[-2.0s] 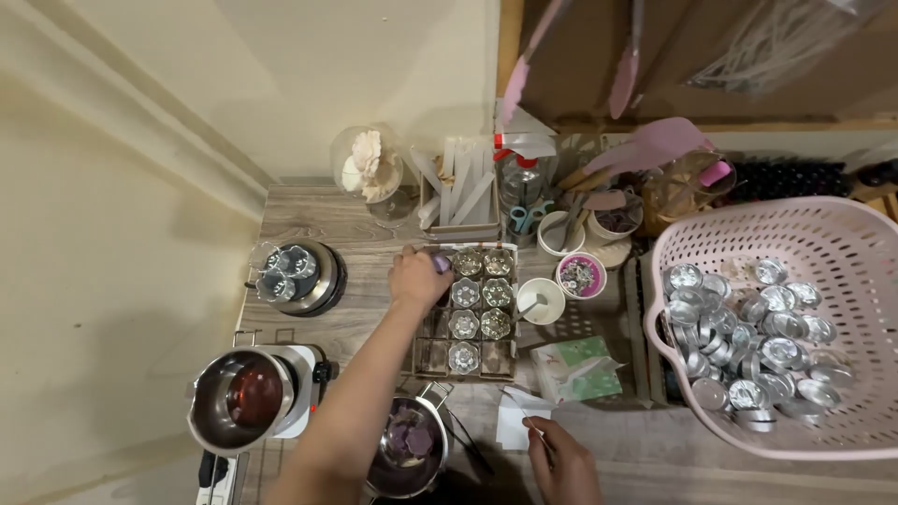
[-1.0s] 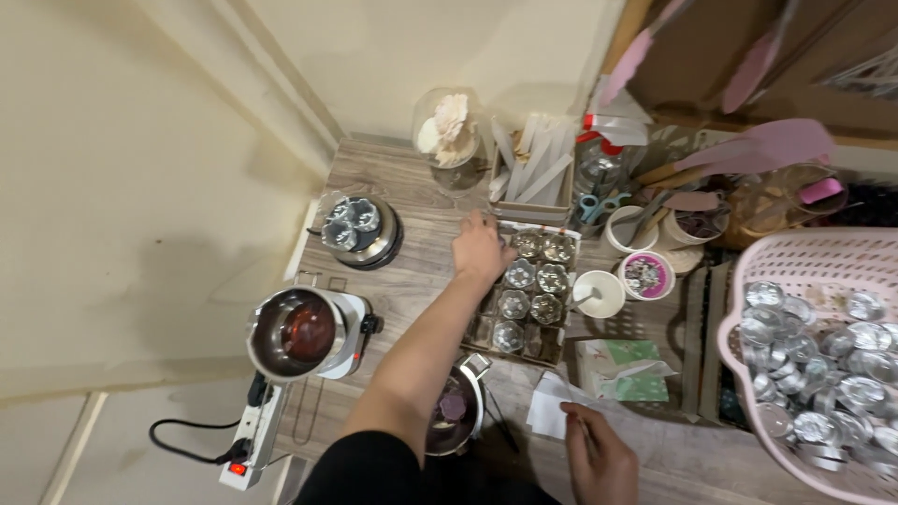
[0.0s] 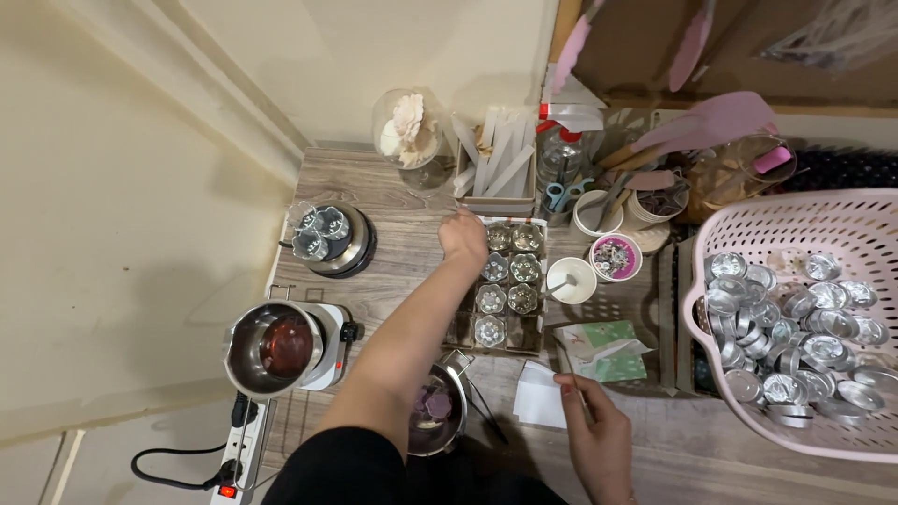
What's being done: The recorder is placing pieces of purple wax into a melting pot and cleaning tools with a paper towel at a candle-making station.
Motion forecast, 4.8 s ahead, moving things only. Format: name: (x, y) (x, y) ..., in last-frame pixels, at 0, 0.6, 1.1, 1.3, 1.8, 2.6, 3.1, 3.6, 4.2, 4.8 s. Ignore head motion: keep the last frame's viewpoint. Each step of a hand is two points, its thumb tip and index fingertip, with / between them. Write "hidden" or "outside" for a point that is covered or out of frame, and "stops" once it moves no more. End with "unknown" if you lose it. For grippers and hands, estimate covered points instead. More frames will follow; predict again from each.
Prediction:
small glass cup with purple wax: hidden (463, 254) (451, 246) (427, 264) (433, 389) (362, 447) (354, 462) (352, 464) (364, 455) (373, 464)
thin metal scraping tool: (567, 368) (579, 366) (587, 362) (597, 360) (550, 389) (403, 464) (385, 486) (381, 473) (379, 465) (389, 467)
left hand: (466, 223)/(457, 215) (465, 268)/(457, 230) (457, 264)/(450, 228) (452, 268)/(405, 223) (396, 353)/(440, 334) (339, 418)/(372, 415) (321, 434)/(367, 441) (313, 439)/(357, 438) (335, 415)/(369, 431) (363, 419)/(379, 447)
right hand: (567, 391)/(560, 380) (575, 387)/(566, 378) (583, 387)/(574, 376) (595, 384)/(585, 372) (548, 407)/(538, 393) (410, 498)/(420, 459) outside/(403, 484) outside/(405, 496) (387, 488)/(388, 484) (393, 483)/(397, 485)

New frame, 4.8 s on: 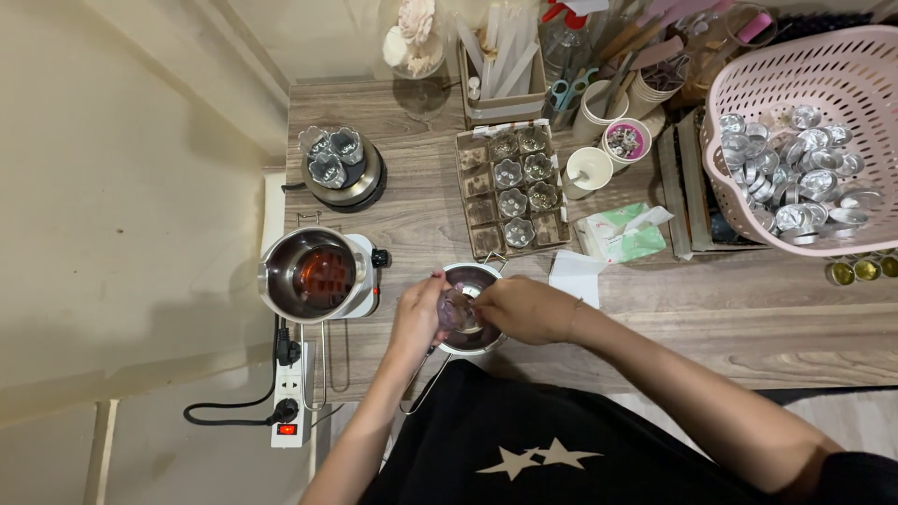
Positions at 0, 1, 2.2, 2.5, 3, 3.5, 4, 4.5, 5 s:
small glass cup with purple wax: (455, 310) (448, 296) (457, 297) (465, 295) (462, 294) (476, 309) (475, 314) (466, 305) (471, 304)
thin metal scraping tool: (473, 303) (474, 303) (478, 299) (486, 299) (485, 299) (487, 301) (488, 303) (484, 311) (492, 308)
left hand: (439, 272)/(455, 297) (420, 267)/(458, 285) (436, 275)/(463, 285) (447, 271)/(472, 281) (443, 270)/(465, 277) (469, 287)/(485, 304) (456, 286)/(475, 299) (442, 284)/(464, 292) (446, 286)/(462, 288)
right hand: (482, 311)/(481, 320) (486, 323)/(486, 311) (496, 319)/(490, 315) (497, 315)/(495, 313) (505, 320)/(500, 305) (510, 315)/(507, 322) (496, 321)/(497, 319) (502, 332)/(505, 327) (509, 327)/(507, 317)

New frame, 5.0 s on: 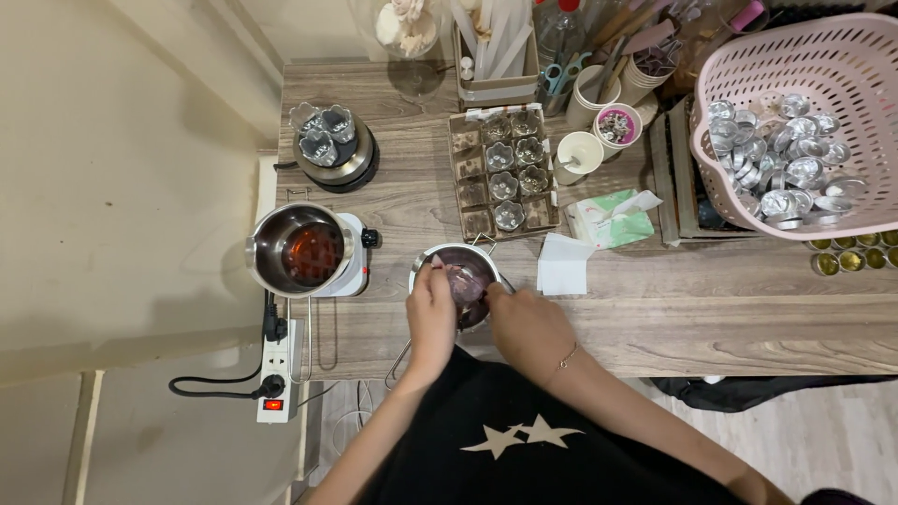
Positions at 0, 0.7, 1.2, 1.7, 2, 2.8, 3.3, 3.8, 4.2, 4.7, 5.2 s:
small glass cup with purple wax: (462, 285) (453, 289) (454, 296) (448, 291) (452, 293) (452, 271) (454, 274) (447, 287) (449, 292) (427, 300) (417, 301)
thin metal scraping tool: (483, 289) (469, 286) (471, 294) (466, 295) (469, 297) (474, 282) (475, 279) (464, 284) (466, 291) (481, 299) (482, 290)
left hand: (436, 267)/(452, 270) (433, 262)/(457, 276) (447, 265)/(465, 291) (440, 264)/(460, 280) (445, 262)/(463, 284) (428, 246)/(453, 267) (434, 248)/(453, 266) (443, 254)/(457, 278) (439, 267)/(452, 287) (414, 280)/(421, 293) (401, 281)/(421, 285)
right hand: (499, 308)/(498, 298) (478, 295)/(477, 301) (483, 301)/(479, 310) (479, 300)/(477, 308) (481, 303)/(475, 304) (479, 290)/(481, 294) (493, 302)/(491, 290) (469, 286)/(475, 305) (472, 298)/(477, 304) (483, 303)/(487, 310) (490, 311)/(487, 287)

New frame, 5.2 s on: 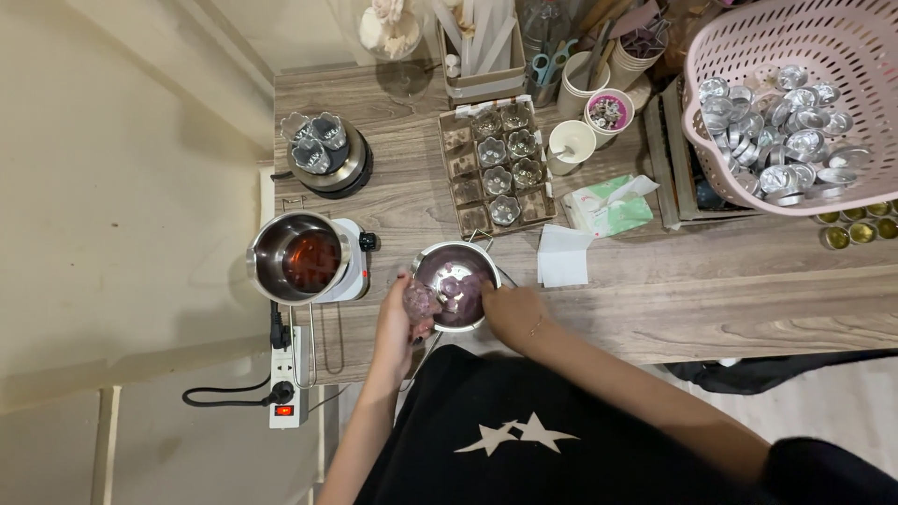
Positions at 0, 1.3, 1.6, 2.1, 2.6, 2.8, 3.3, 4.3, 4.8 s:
small glass cup with purple wax: (420, 300) (435, 292) (440, 293) (440, 290) (437, 292) (440, 297) stops
thin metal scraping tool: (484, 288) (456, 295) (456, 302) (455, 297) (464, 295) (459, 303) (460, 303) (456, 306) (459, 310)
left hand: (402, 281)/(423, 285) (411, 277)/(435, 277) (422, 272)/(440, 272) (417, 276)/(436, 282) (411, 281)/(429, 286) (415, 284)/(438, 279) (422, 283)/(441, 295) (417, 284)/(443, 282) (419, 283)/(446, 290)
right hand: (492, 308)/(489, 284) (479, 314)/(473, 304) (467, 318)/(472, 321) (470, 318)/(468, 312) (483, 309)/(484, 308) (467, 319)/(471, 321) (478, 328)/(474, 316) (477, 328)/(463, 312) (478, 334)/(467, 325)

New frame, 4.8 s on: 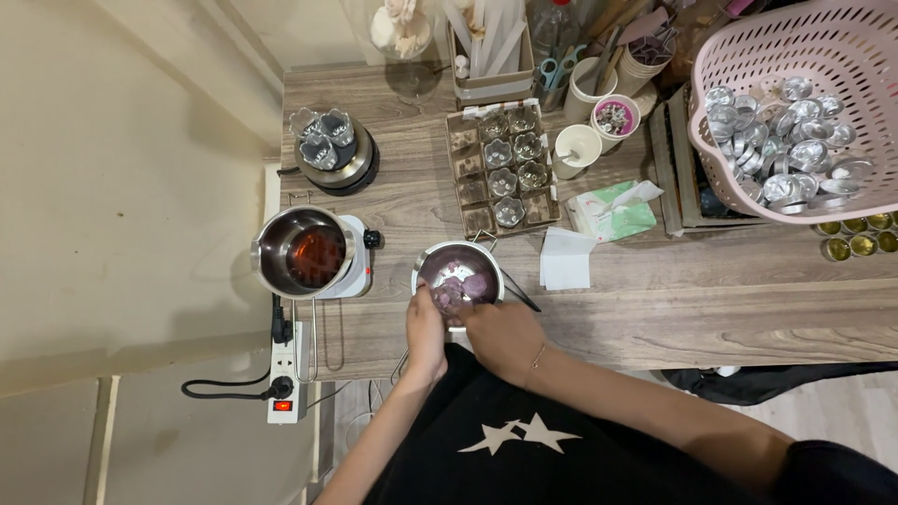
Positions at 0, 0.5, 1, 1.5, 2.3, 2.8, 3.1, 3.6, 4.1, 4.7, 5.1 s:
small glass cup with purple wax: (446, 299) (426, 300) (425, 306) (436, 302) (452, 274) (436, 268) (412, 270) (404, 283) (409, 296) (423, 304) (435, 298)
thin metal scraping tool: (460, 309) (482, 291) (488, 305) (453, 290) (469, 259) (469, 257) (491, 272) (514, 283) (507, 284) (462, 311) (463, 308)
left hand: (421, 281)/(448, 288) (401, 284)/(431, 286) (391, 280)/(430, 288) (404, 280)/(435, 290) (438, 240)/(450, 265) (423, 236)/(435, 261) (391, 243)/(414, 259) (390, 259)/(421, 276) (395, 270)/(425, 285) (408, 283)/(430, 288) (411, 279)/(437, 285)
right hand: (479, 332)/(469, 324) (493, 304)/(497, 305) (500, 316)/(496, 312) (476, 300)/(465, 290) (499, 272)/(482, 261) (500, 268)/(482, 258) (519, 287)/(504, 270) (531, 315)/(516, 298) (520, 318)/(513, 301) (479, 320)/(475, 324) (477, 316)/(472, 324)

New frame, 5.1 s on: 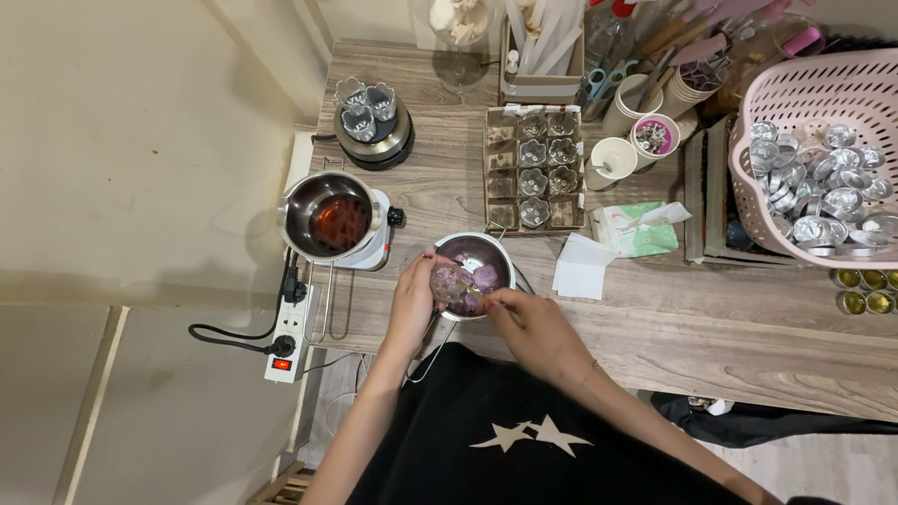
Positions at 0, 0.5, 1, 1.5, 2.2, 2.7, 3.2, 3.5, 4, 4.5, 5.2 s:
small glass cup with purple wax: (449, 282) (446, 278) (444, 276) (451, 283) (440, 257) (443, 259) (446, 260) (433, 257) (442, 261) (440, 261) (437, 254)
thin metal scraping tool: (477, 295) (477, 288) (477, 296) (476, 290) (475, 258) (464, 255) (470, 254) (468, 259) (462, 255) (459, 257) (455, 245)
left hand: (429, 259)/(453, 269) (427, 250)/(440, 261) (424, 253)/(437, 260) (433, 254)/(449, 267) (425, 217)/(442, 247) (425, 218)/(447, 244) (428, 222)/(449, 248) (414, 220)/(436, 243) (418, 219)/(444, 246) stops
right hand: (489, 305)/(482, 312) (493, 303)/(488, 303) (494, 307)/(487, 306) (500, 312)/(491, 297) (498, 277)/(487, 256) (478, 272)/(474, 266) (489, 270)/(485, 266) (489, 268)/(482, 261) (483, 268)/(481, 264) (481, 272)/(469, 259) (489, 263)/(471, 249)

